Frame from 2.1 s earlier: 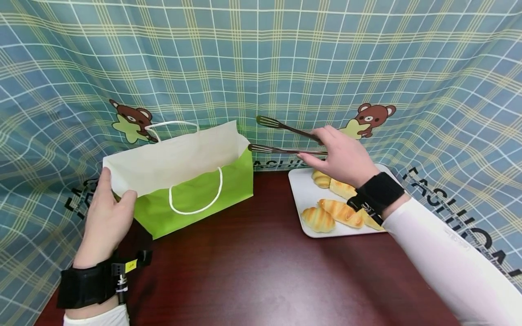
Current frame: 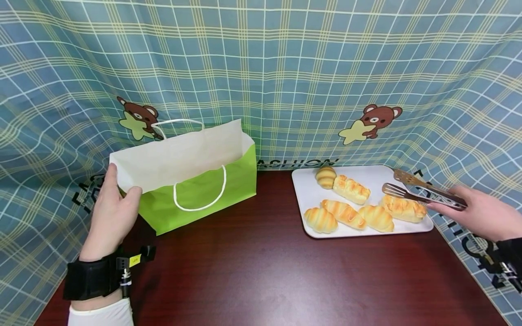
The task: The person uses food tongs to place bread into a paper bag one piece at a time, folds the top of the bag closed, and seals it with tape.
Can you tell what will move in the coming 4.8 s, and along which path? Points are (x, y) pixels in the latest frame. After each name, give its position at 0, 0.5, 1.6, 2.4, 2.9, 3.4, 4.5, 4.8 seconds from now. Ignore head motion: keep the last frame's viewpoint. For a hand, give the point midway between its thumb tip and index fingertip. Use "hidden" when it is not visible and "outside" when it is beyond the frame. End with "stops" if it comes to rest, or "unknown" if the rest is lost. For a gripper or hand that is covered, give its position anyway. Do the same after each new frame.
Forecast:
brown food tongs: (426, 193) (440, 209) (438, 217) (436, 214) (436, 212) (437, 210) (439, 202) (437, 200)
oblong ridged bread loaf: (404, 209) (404, 209) (404, 209) (402, 205) (402, 203) (403, 201) (404, 194) (403, 192)
right hand: (440, 204) (458, 219) (456, 224) (454, 222) (452, 223) (452, 223) (456, 214) (455, 212)

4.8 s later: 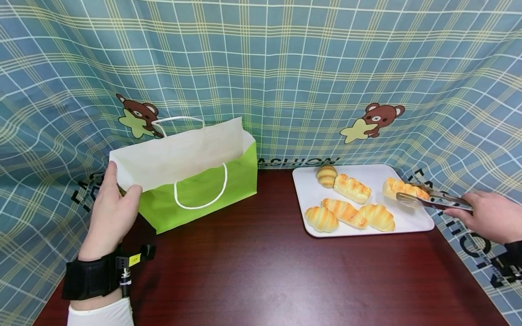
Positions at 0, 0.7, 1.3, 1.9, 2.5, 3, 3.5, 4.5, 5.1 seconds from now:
brown food tongs: (439, 199) (433, 192) (426, 183) (419, 175) (406, 168) (393, 162) (380, 157) (361, 141) (341, 128)
oblong ridged bread loaf: (405, 191) (400, 184) (393, 175) (385, 168) (373, 162) (361, 157) (348, 153) (325, 138) (306, 128)
right hand: (457, 211) (450, 202) (443, 193) (436, 185) (424, 176) (412, 170) (400, 165) (382, 147) (364, 135)

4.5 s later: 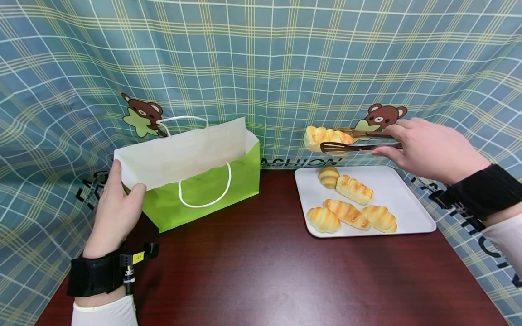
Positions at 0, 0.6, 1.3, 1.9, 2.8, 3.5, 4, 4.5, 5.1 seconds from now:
brown food tongs: (364, 141) (345, 129) (318, 118) (279, 113) (242, 127) (227, 142) (223, 152) (227, 153) (229, 155)
oblong ridged bread loaf: (328, 139) (309, 129) (283, 122) (246, 118) (217, 139) (212, 152) (209, 162) (215, 163) (215, 164)
right hand: (385, 148) (367, 136) (341, 123) (303, 117) (258, 127) (243, 137) (234, 145) (239, 150) (240, 150)

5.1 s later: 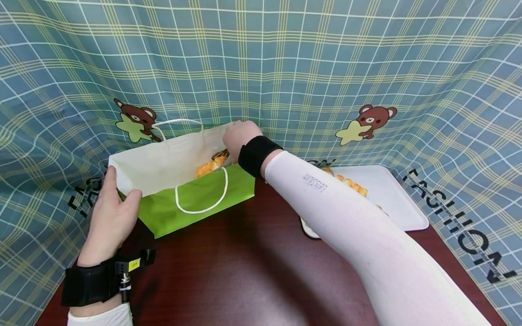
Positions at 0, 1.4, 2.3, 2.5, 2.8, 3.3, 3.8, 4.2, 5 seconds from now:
brown food tongs: (223, 157) (224, 156) (225, 154) (225, 150) (226, 147) (230, 142) (243, 138) (265, 138) (316, 150)
right hand: (235, 152) (235, 155) (235, 153) (235, 152) (235, 149) (241, 147) (255, 140) (278, 140) (326, 154)

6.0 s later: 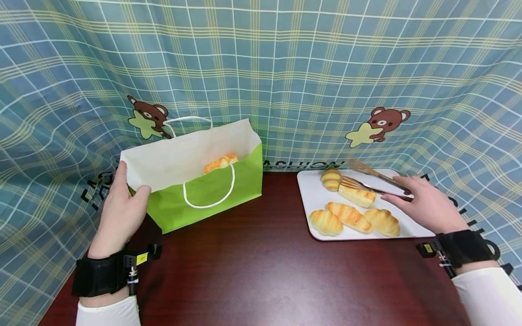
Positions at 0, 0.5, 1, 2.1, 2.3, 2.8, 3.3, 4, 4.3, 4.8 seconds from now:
brown food tongs: (377, 182) (394, 190) (393, 193) (385, 201) (385, 201) (386, 200) (387, 198) (387, 196) stops
oblong ridged bread loaf: (357, 193) (357, 193) (357, 193) (357, 193) (356, 192) (356, 191) (358, 189) (357, 186) stops
right hand: (390, 190) (404, 199) (405, 204) (395, 209) (396, 209) (395, 209) (397, 208) (397, 205) stops

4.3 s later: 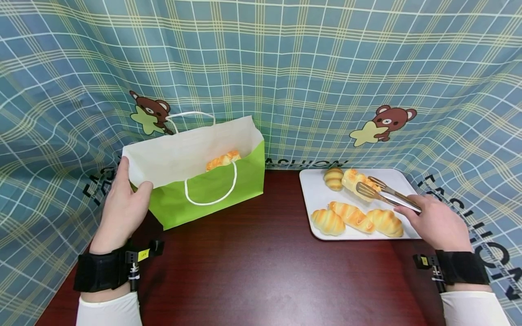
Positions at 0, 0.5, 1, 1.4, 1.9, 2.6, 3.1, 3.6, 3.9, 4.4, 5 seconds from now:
brown food tongs: (391, 195) (389, 193) (386, 192) (385, 191) (382, 190) (380, 190) (378, 189) (375, 187) (373, 187) stops
oblong ridged bread loaf: (360, 184) (359, 182) (356, 180) (355, 179) (352, 178) (349, 176) (347, 174) (344, 173) (341, 172) stops
right hand: (402, 205) (400, 204) (398, 203) (397, 202) (395, 201) (394, 199) (393, 198) (390, 198) stops

